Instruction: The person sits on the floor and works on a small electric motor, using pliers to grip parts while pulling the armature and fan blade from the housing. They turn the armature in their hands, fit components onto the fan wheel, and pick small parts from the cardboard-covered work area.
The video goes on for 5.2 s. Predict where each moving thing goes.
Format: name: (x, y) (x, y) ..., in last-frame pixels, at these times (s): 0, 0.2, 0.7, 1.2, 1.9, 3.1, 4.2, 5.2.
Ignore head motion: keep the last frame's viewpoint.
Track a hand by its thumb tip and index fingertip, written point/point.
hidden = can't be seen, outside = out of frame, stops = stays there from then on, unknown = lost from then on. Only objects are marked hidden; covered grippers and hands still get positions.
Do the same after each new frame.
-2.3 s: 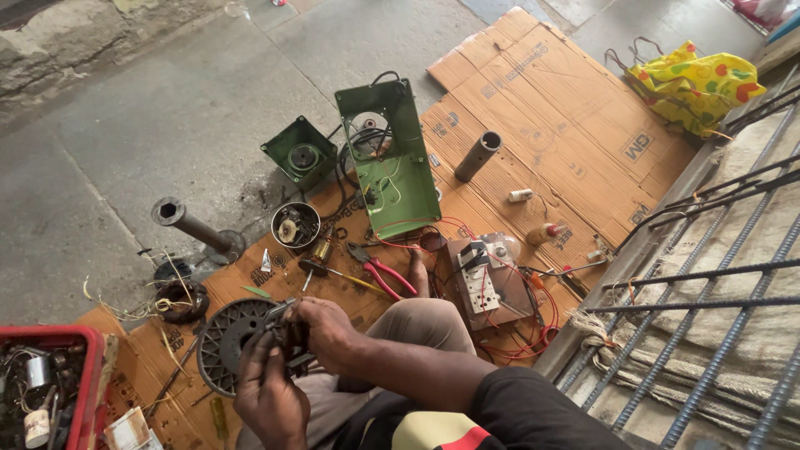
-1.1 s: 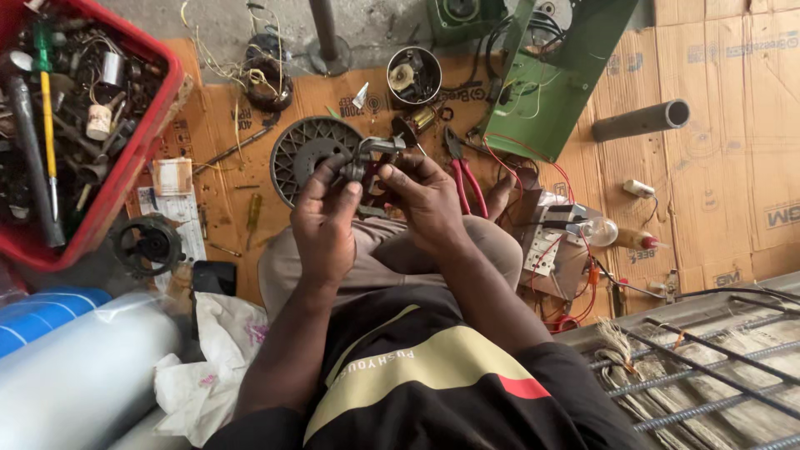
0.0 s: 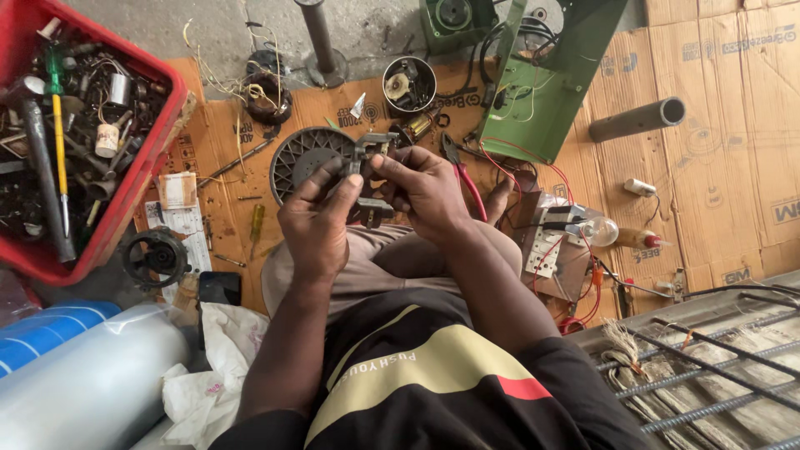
metal motor bracket with brown brush plate: (372, 172) (373, 172) (375, 170) (380, 165) (380, 165) (374, 161) (377, 168) (372, 205)
left hand: (352, 179)/(342, 158) (350, 181)/(342, 160) (349, 178)/(344, 157) (360, 181)/(347, 154) (350, 173)/(351, 150) (342, 176)/(333, 148) (346, 182)/(338, 150) (375, 203)/(360, 185)
right hand: (382, 158)/(386, 166) (382, 157)/(387, 165) (398, 162)/(390, 163) (407, 158)/(406, 158) (416, 158)/(400, 154) (414, 157)/(398, 152) (407, 161)/(393, 160) (385, 205)/(378, 199)

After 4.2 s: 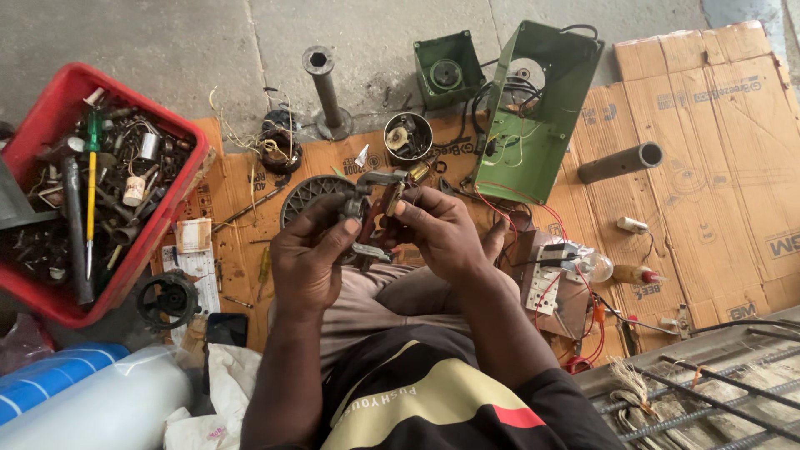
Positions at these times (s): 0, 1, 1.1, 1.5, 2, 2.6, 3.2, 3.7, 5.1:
metal motor bracket with brown brush plate: (378, 212) (372, 247) (374, 249) (383, 245) (384, 245) (386, 248) (383, 249) (380, 251) (377, 253)
left hand: (349, 226)/(342, 198) (376, 245)/(363, 228) (376, 248)/(362, 229) (369, 239)/(370, 213) (366, 231)/(374, 217) (360, 227)/(375, 225) (356, 225)/(369, 220) (358, 232)/(368, 221) (350, 228)/(363, 224)
right hand: (405, 206)/(392, 205) (385, 247)/(379, 241) (387, 250)/(379, 242) (398, 229)/(384, 229) (399, 232)/(389, 229) (401, 234)/(397, 229) (397, 239)/(389, 235) (385, 249)/(380, 245) (396, 242)/(388, 236)

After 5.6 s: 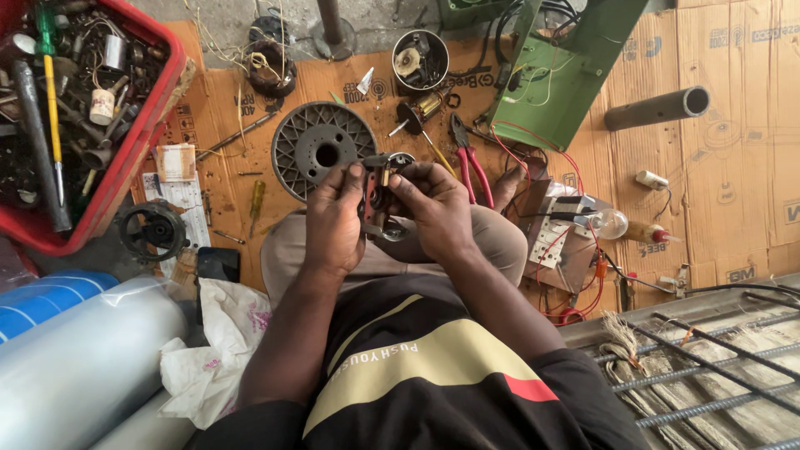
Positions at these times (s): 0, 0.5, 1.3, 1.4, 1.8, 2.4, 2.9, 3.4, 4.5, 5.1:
metal motor bracket with brown brush plate: (381, 194) (382, 198) (381, 201) (376, 208) (331, 155) (339, 135) (314, 146) (320, 141) stops
left hand: (354, 167)/(369, 167) (356, 174)/(374, 169) (376, 199)/(380, 180) (373, 202)/(376, 187) (328, 161)/(320, 151) (338, 143)/(325, 136) (310, 189)/(278, 132) (311, 175)/(285, 134) (317, 157)/(298, 119) (320, 169)/(288, 108)
right hand: (398, 179)/(401, 176) (400, 178)/(408, 168) (390, 195)/(391, 170) (383, 199)/(384, 173) (344, 172)/(344, 136) (361, 159)/(359, 119) (397, 149)/(395, 122) (363, 162)/(359, 119) (346, 153)/(328, 98) (385, 133)/(378, 72)

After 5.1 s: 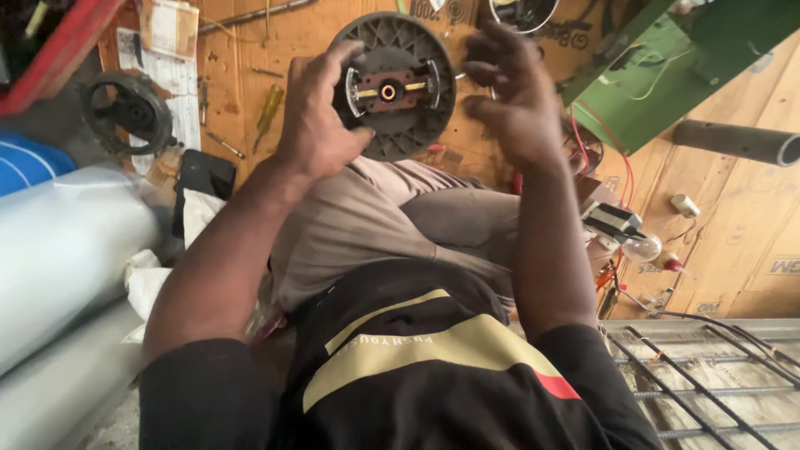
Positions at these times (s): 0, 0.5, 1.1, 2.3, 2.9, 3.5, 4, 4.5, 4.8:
metal motor bracket with brown brush plate: (389, 91) (392, 76) (384, 72) (382, 75) (385, 74) (381, 78) (381, 74) stops
motor armature with black fan: (497, 61) (497, 61) (493, 53) (551, 37) (550, 34) (550, 34) (564, 8) (599, 91) (602, 116)
long green metal housing: (662, 69) (662, 69) (662, 69) (662, 69) (634, 89) (667, 105) (717, 42) stops
left hand: (371, 124)/(360, 37) (403, 113)/(323, 27) (410, 105)/(307, 22) (401, 104)/(293, 24) (406, 102)/(301, 15) (402, 105)/(304, 19) (402, 98)/(295, 12) stops
right hand: (467, 106)/(486, 22) (496, 115)/(503, 90) (479, 32)/(504, 9) (571, 23)/(581, 23) (610, 99)/(593, 109) (682, 114)/(672, 113) (550, 23)/outside (585, 110)/(594, 90) (587, 109)/(597, 88)

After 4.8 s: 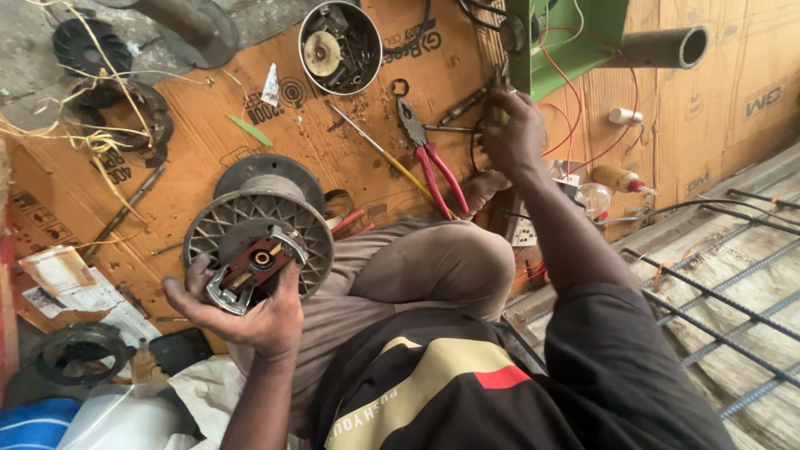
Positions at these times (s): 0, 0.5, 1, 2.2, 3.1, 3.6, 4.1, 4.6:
round steel bowl of small parts: (340, 48) (347, 70) (363, 127) (375, 148) stops
cream plastic coupler disc: (321, 53) (332, 73) (348, 135) hidden (390, 146) hidden hidden hidden
left hand: (295, 251)/(155, 277) (298, 248)/(153, 269) (299, 242)/(156, 261) (300, 243)/(152, 267) (302, 245)/(161, 271) stops
right hand: (482, 112)/(481, 88) (365, 77)/(376, 27) (365, 128)/(359, 105) (366, 142)/(360, 134) (386, 167)/(381, 150) (360, 154)/(357, 132) (366, 144)/(360, 130) (374, 151)/(366, 137)

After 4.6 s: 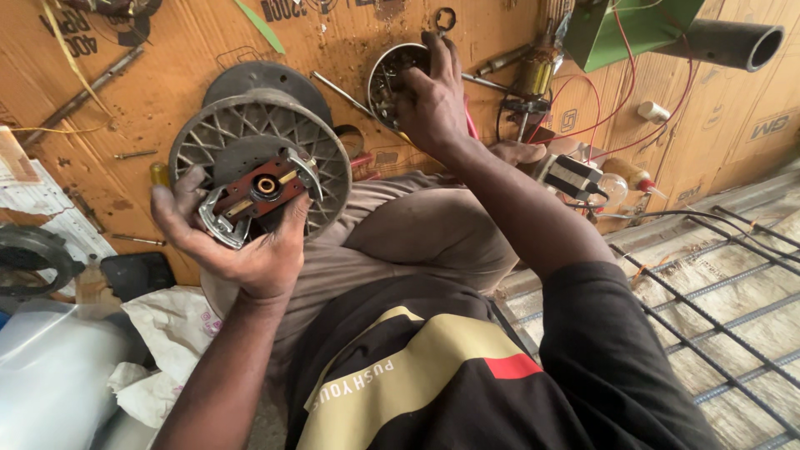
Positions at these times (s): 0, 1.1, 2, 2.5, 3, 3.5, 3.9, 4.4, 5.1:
right hand: (397, 87)/(391, 68) (389, 85)/(389, 57) (383, 59)/(384, 55) (388, 62)/(383, 51) (413, 61)/(409, 44) (438, 66)/(437, 50) (413, 61)/(412, 50) (387, 43)/(398, 43) (484, 100)/(486, 91)

